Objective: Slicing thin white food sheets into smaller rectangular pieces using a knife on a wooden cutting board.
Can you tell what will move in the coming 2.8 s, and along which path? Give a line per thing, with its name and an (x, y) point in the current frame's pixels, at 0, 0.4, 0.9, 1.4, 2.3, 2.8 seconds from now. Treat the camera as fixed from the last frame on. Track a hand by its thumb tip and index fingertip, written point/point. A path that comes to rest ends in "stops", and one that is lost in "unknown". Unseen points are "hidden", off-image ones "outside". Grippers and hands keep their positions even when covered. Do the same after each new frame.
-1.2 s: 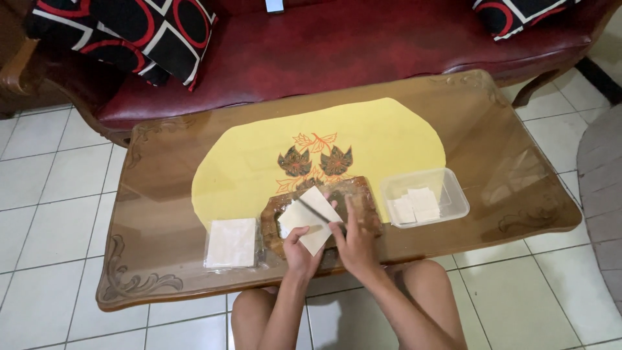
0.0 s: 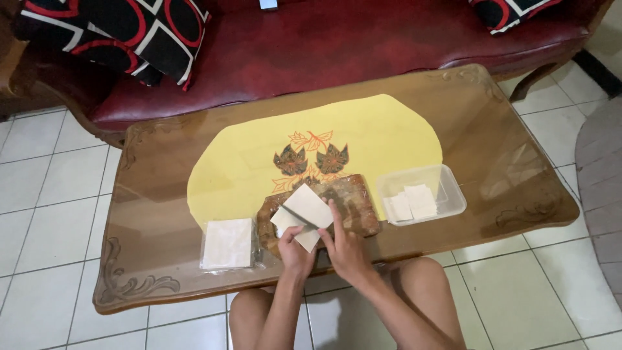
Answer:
small kitchen knife: (308, 224) (316, 217) (302, 228) (317, 212) stops
left hand: (300, 221)/(306, 208) (303, 223)/(307, 209) (296, 226)/(300, 210) (294, 226)/(301, 209) (292, 220)/(293, 202) (291, 227)/(290, 205)
right hand: (319, 229)/(329, 203) (318, 231)/(328, 204) (313, 236)/(322, 206) (327, 218)/(339, 192) (328, 227)/(342, 194) (330, 222)/(346, 190)

